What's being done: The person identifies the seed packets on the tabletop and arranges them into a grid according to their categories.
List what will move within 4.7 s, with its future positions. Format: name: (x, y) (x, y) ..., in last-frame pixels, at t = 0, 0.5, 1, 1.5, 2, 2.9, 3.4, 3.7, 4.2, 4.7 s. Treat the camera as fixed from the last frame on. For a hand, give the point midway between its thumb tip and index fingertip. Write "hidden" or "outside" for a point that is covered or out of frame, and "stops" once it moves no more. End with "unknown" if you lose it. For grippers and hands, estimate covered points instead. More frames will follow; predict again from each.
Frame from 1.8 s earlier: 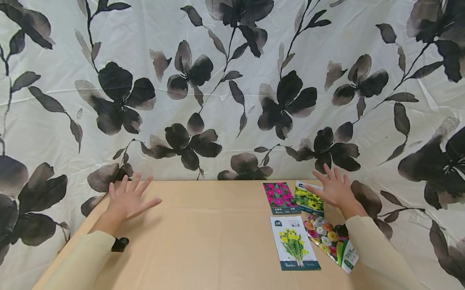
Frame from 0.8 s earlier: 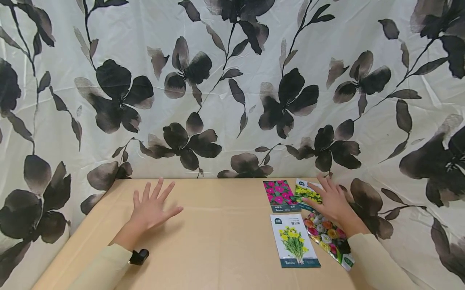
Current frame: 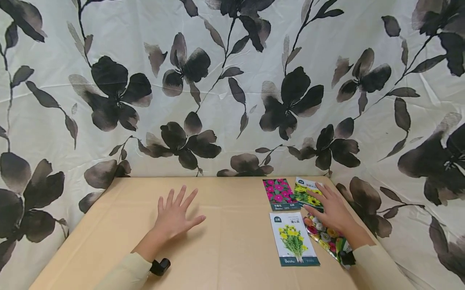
left hand: (198, 204) (219, 211) unknown
right hand: (307, 201) (309, 211) (312, 226) (316, 232) (315, 236) (310, 237) stops

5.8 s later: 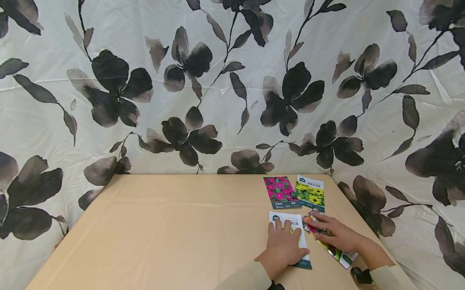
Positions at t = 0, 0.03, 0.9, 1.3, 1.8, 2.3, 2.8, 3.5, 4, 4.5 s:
white seed packet with yellow dandelions: (289, 240) (288, 240) (277, 243) (268, 243) (259, 242) (248, 244) (238, 245) (230, 245) (220, 244) (213, 243)
left hand: (306, 244) (306, 244) (295, 250) (284, 249) (275, 248) (264, 249) (255, 249) (246, 248) (237, 247) (229, 245)

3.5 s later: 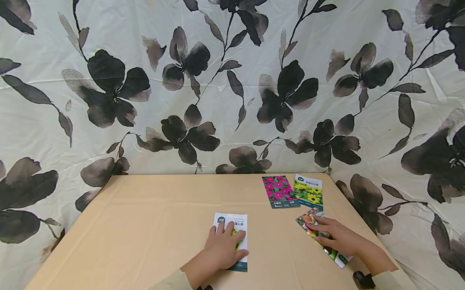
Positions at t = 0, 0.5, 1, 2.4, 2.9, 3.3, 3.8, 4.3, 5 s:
white seed packet with yellow dandelions: (230, 242) (220, 241) (213, 240) (198, 239) stops
left hand: (245, 245) (237, 244) (228, 242) (214, 241) (212, 241) stops

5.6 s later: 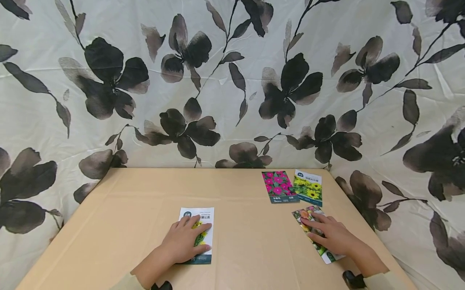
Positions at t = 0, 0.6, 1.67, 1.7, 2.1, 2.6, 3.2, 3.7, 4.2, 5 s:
seed packet with multicolored flowers: (318, 234) (317, 234) (316, 233) (316, 233) (313, 234) (310, 234) (307, 234) (304, 234) (304, 235) (298, 235)
right hand: (304, 232) (300, 231) (301, 232) (300, 232) (298, 232) (294, 233) (291, 233) (289, 234) (289, 235) (283, 235)

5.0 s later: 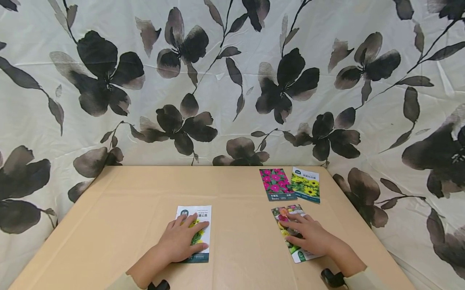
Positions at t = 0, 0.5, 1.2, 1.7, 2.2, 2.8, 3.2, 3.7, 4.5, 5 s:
seed packet with multicolored flowers: (296, 233) (291, 232) (286, 232) (282, 232) (278, 232) (275, 232) (275, 232) (269, 233) (263, 233) (263, 233)
right hand: (281, 233) (276, 232) (270, 231) (266, 231) (261, 231) (258, 231) (257, 231) (252, 232) (246, 231) (247, 231)

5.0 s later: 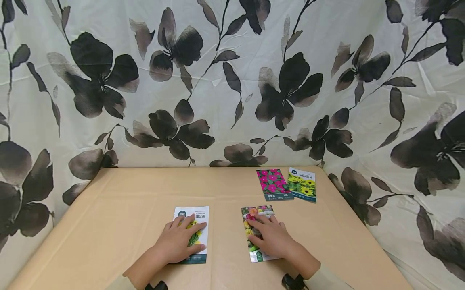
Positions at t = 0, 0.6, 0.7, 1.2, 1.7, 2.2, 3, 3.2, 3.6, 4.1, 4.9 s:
seed packet with multicolored flowers: (262, 234) (256, 234) (255, 234) (253, 234) (250, 234) (246, 234) (242, 233) stops
right hand: (245, 232) (240, 233) (239, 233) (236, 233) (232, 233) (228, 232) (224, 231) stops

